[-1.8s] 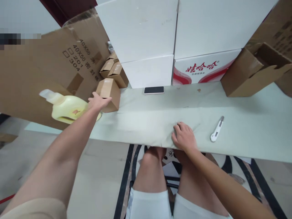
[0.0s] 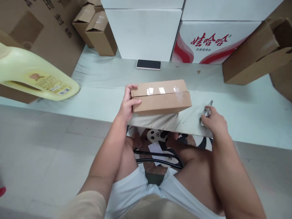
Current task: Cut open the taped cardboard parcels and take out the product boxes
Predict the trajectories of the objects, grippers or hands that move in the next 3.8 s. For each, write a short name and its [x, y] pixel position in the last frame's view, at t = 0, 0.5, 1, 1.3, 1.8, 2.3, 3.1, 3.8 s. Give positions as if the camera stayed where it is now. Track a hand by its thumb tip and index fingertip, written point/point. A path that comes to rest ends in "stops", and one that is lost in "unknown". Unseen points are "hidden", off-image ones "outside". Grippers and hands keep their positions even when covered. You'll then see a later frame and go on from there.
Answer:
brown cardboard parcel: [161, 97] [169, 103] stops
white utility knife: [207, 113] [237, 104] [186, 114] [199, 113] [211, 110] [206, 109] [231, 108] [230, 108]
left hand: [141, 102]/[135, 89] [149, 104]/[144, 94] [147, 103]/[145, 95] [147, 103]/[144, 95] [147, 103]/[144, 94] [147, 102]/[143, 95] [148, 102]/[144, 92] [148, 101]/[141, 87]
right hand: [202, 116]/[205, 108] [237, 108]/[236, 104] [165, 109]/[165, 111] [178, 101]/[173, 106] [193, 98]/[186, 106] [187, 98]/[182, 105] [224, 101]/[212, 105] [220, 99]/[209, 105]

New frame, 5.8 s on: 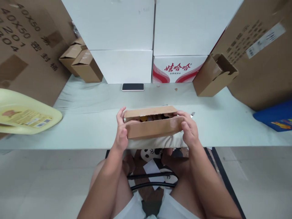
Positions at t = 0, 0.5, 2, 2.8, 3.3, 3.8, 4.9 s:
brown cardboard parcel: [153, 123] [153, 123] [149, 126] [148, 126] [151, 120] [109, 112] [108, 109]
yellow product box: [153, 117] [153, 117] hidden [151, 125] [143, 109] [160, 103] [168, 102]
left hand: [125, 130]/[136, 125] [121, 132]/[129, 125] [119, 118]/[116, 130] [117, 116]/[116, 130] [123, 119]/[121, 129] [75, 121]/[82, 127] [161, 111]/[155, 100]
right hand: [183, 121]/[173, 120] [174, 139]/[160, 123] [135, 125]/[130, 127] [165, 124]/[145, 124] [155, 108]/[141, 99] [168, 112]/[170, 86] [167, 112]/[173, 98]

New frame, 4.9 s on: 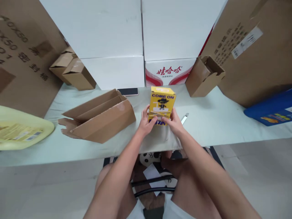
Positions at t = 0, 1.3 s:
yellow product box: [161, 105] [212, 108]
left hand: [156, 115]/[149, 104] [147, 121]/[142, 114]
right hand: [161, 115]/[167, 101] [219, 116]/[218, 113]

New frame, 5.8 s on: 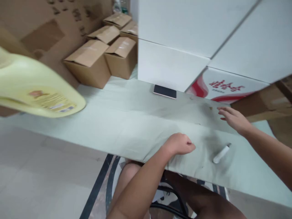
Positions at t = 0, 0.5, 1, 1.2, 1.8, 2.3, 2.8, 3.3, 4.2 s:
white utility knife: [222, 153] [222, 153] [222, 153] [222, 153] hidden hidden outside [288, 192] [281, 195]
brown cardboard parcel: [121, 57] [111, 60] [117, 63] [114, 77] [189, 137] [203, 146] [236, 158] [245, 163] [247, 164]
left hand: [191, 147]/[184, 148] [179, 149]/[168, 148] [173, 139]/[163, 141] [155, 120]/[151, 130] [171, 127]/[174, 112] [179, 158]/[185, 121] [186, 168]/[187, 125] [197, 150]/[191, 127] [197, 153]/[190, 130]
right hand: [218, 111]/[215, 110] [121, 75]/[120, 62] [123, 74]/[124, 62] [133, 92]/[131, 80] [217, 161]/[217, 154] [226, 156]/[230, 150] outside [266, 176]/[249, 173] [239, 167]/[236, 170]

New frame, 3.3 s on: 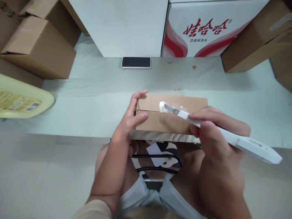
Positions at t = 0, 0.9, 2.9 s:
brown cardboard parcel: [172, 114] [171, 114] [190, 117]
left hand: [148, 116]/[146, 93] [148, 118]/[145, 96] [137, 109]/[149, 115]
right hand: [198, 123]/[187, 124] [184, 122]/[181, 125] unknown

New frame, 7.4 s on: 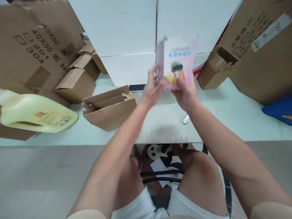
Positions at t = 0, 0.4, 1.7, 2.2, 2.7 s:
pink product box: [176, 63] [218, 96] [213, 81] [197, 72] [156, 80]
left hand: [167, 76]/[159, 65] [168, 126]/[164, 131] [169, 125]/[160, 127] [169, 125]/[161, 130] [163, 127]/[157, 133]
right hand: [175, 77]/[179, 63] [223, 102]/[224, 98] [223, 82]/[220, 86] [194, 81]/[193, 83] [124, 103]/[125, 98]

